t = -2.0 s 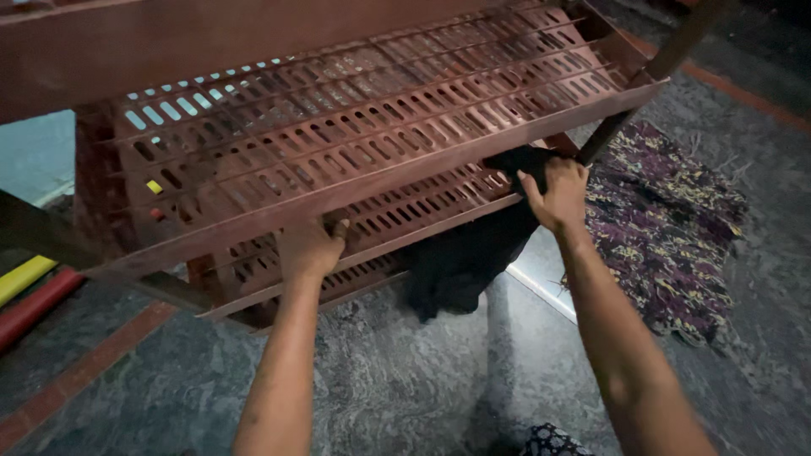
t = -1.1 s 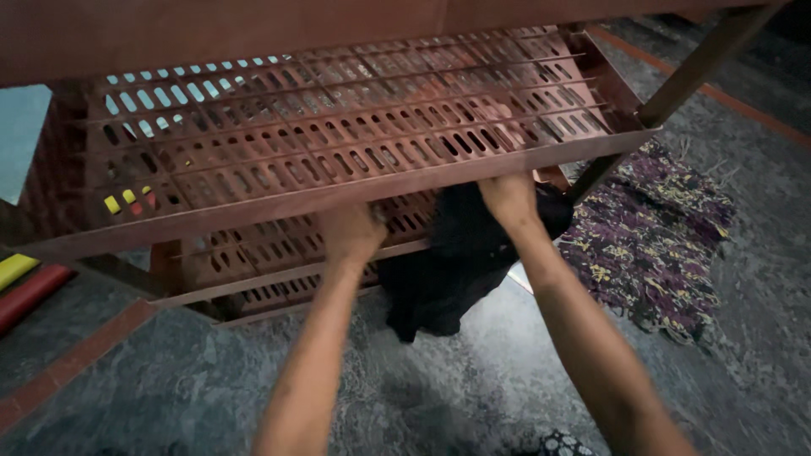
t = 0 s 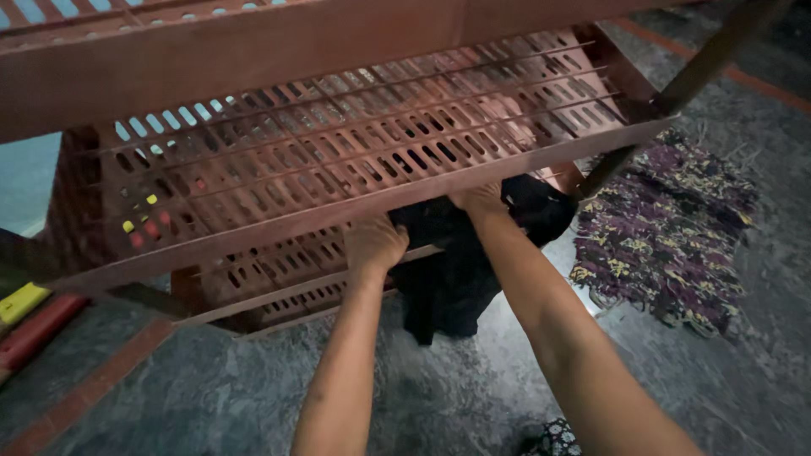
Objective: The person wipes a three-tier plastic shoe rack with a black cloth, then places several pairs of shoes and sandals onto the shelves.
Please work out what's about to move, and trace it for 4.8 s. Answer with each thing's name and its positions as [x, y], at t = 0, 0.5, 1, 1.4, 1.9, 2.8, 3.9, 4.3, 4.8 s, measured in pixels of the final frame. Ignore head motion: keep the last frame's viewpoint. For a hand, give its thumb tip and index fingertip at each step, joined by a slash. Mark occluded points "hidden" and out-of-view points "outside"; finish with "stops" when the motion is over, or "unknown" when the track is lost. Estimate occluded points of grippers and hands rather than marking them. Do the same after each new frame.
reddish-brown plastic shoe rack: [361, 162] [357, 165] [358, 159] [347, 160] stops
right hand: [440, 164]/[448, 154] [408, 194]/[402, 175] [451, 161]/[465, 143] [430, 200]/[454, 171] [420, 175]/[424, 159] [508, 137]/[515, 127] [504, 172]/[514, 165] [490, 167]/[496, 154] [466, 194]/[497, 176]

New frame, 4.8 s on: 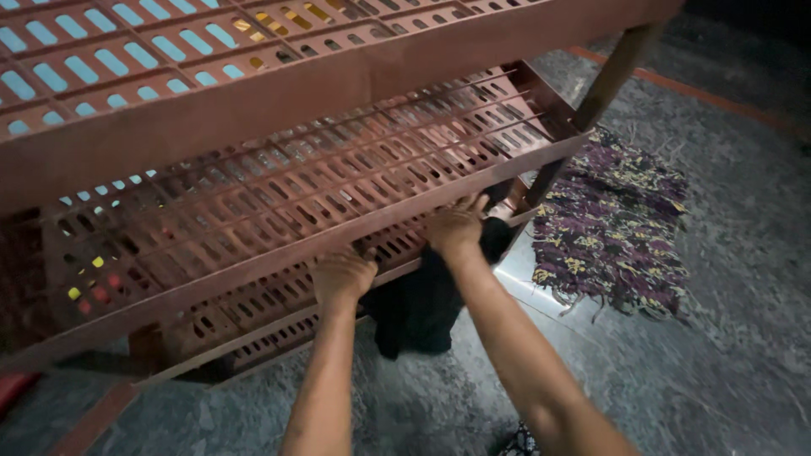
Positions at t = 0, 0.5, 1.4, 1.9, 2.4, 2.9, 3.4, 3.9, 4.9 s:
reddish-brown plastic shoe rack: [304, 199] [302, 197] [301, 198] [304, 196] [304, 197] [307, 190] [310, 194] [320, 196] [325, 193]
black cloth: [431, 281] [426, 283] [418, 287] [433, 284] [419, 301] [434, 283] [420, 291] [415, 295] [379, 317]
left hand: [370, 249]/[339, 248] [370, 249]/[332, 234] [370, 253]/[333, 239] [367, 244]/[329, 232] [368, 251]/[328, 228] [364, 244]/[323, 222] [363, 243]/[325, 229] [363, 256]/[346, 232] [279, 321]/[273, 322]
right hand: [426, 216]/[454, 194] [411, 206]/[425, 187] [419, 233]/[409, 218] [467, 212]/[484, 213] [386, 250]/[395, 248] [476, 207]/[486, 209] [434, 224]/[437, 228] [440, 223]/[442, 220] [282, 302]/[292, 300]

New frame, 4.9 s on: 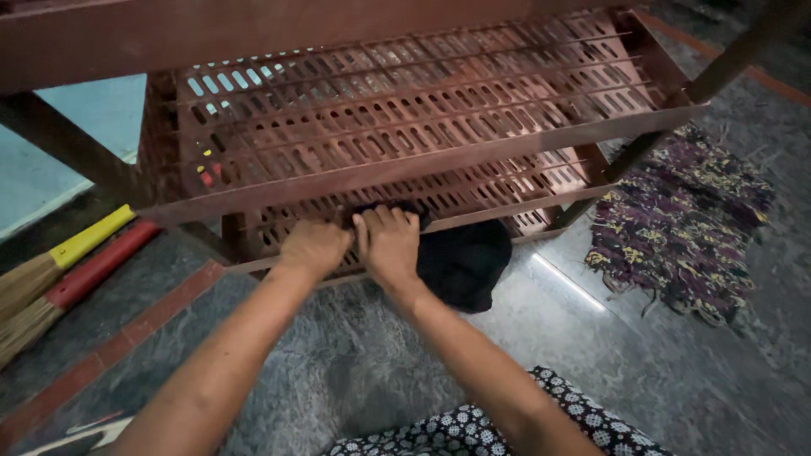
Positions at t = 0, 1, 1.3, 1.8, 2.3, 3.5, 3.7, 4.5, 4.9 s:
reddish-brown plastic shoe rack: [405, 127] [402, 123] [405, 127] [395, 123] [392, 128] [392, 125] [393, 119] [409, 123] [416, 91]
black cloth: [444, 253] [437, 244] [447, 253] [463, 244] [447, 242] [457, 240] [454, 240] [479, 258] [486, 236]
left hand: [342, 242]/[335, 244] [323, 258]/[313, 190] [314, 262]/[315, 194] [305, 245]/[308, 201] [382, 233]/[381, 234] [380, 237]/[379, 238] [356, 235]/[355, 237] [369, 252]/[370, 234] [367, 229]/[368, 206]
right hand: [355, 220]/[363, 221] [335, 226]/[344, 214] [373, 229]/[391, 223] [509, 189]/[522, 178] [392, 219]/[389, 204] [453, 207]/[456, 181] [427, 222]/[445, 210] [469, 181]/[481, 196] [542, 130]/[517, 138]

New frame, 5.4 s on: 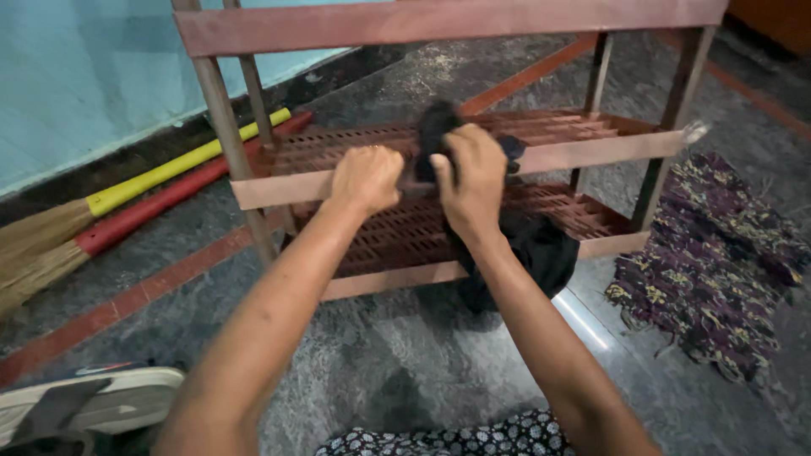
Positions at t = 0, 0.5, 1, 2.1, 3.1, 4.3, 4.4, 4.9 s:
reddish-brown plastic shoe rack: [456, 89] [455, 93] [454, 88] [458, 100] [456, 92] [403, 105] [402, 108] [395, 109]
black cloth: [501, 228] [500, 233] [479, 236] [503, 235] [485, 220] [447, 244] [439, 244] [449, 247]
left hand: [391, 186]/[394, 171] [275, 158]/[235, 131] [247, 137]/[231, 146] [256, 147]/[232, 144] [253, 140]/[235, 141] [235, 150]/[212, 140] stops
right hand: [438, 159]/[453, 151] [411, 161]/[427, 166] [359, 165]/[372, 166] [519, 168]/[532, 153] [432, 181]/[450, 154] [310, 270]/[311, 268] [282, 258]/[284, 256] [300, 295]/[284, 269]

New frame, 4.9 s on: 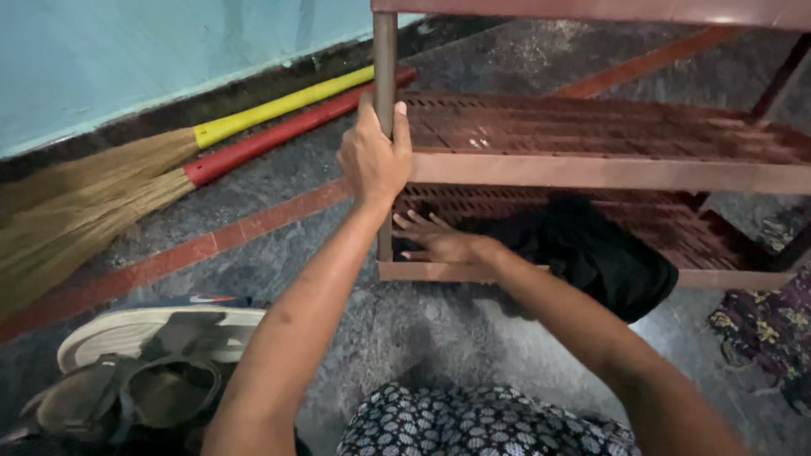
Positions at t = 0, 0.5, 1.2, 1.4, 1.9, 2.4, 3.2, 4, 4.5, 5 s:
reddish-brown plastic shoe rack: [602, 89] [610, 90] [629, 103] [625, 105] [617, 100] [604, 91] [581, 85] [596, 85] stops
black cloth: [577, 251] [580, 258] [603, 265] [680, 275] [661, 274] [611, 257] [595, 255] stops
right hand: [405, 262]/[390, 230] [399, 230]/[405, 197] [519, 273]/[535, 269] [607, 271]/[622, 262] [466, 242]/[481, 252] [426, 251]/[427, 237] [406, 217]/[401, 206] [396, 240]/[386, 218] [387, 227]/[388, 187] [390, 224]/[387, 203]

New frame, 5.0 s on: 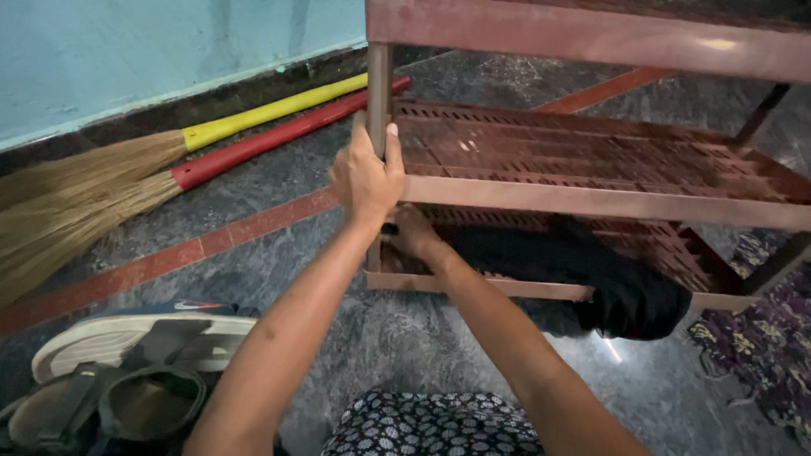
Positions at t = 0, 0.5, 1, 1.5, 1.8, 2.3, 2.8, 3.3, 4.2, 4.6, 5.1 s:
reddish-brown plastic shoe rack: [585, 111] [591, 108] [598, 113] [599, 103] [602, 101] [614, 107] [606, 108] [579, 115] [609, 121] [617, 119] [619, 121]
black cloth: [589, 269] [593, 267] [592, 268] [590, 277] [593, 275] [614, 274] [605, 264] [606, 274] [666, 291] [641, 288] [673, 293]
left hand: [391, 128]/[361, 109] [396, 128]/[363, 111] [395, 127]/[365, 111] [395, 113]/[371, 103] [393, 104]/[372, 94] [394, 115]/[372, 98] [393, 130]/[374, 88] [513, 206]/[518, 174] [513, 199]/[519, 175] [516, 197]/[515, 173] [516, 197]/[523, 170]
right hand: [382, 239]/[378, 218] [392, 223]/[397, 195] [460, 269]/[439, 251] [384, 249]/[385, 240] [411, 280]/[421, 257] [542, 227]/[539, 223] [446, 241]/[436, 214] [455, 220]/[452, 198] [582, 237]/[592, 204] [451, 270]/[461, 272] [615, 278]/[623, 283]

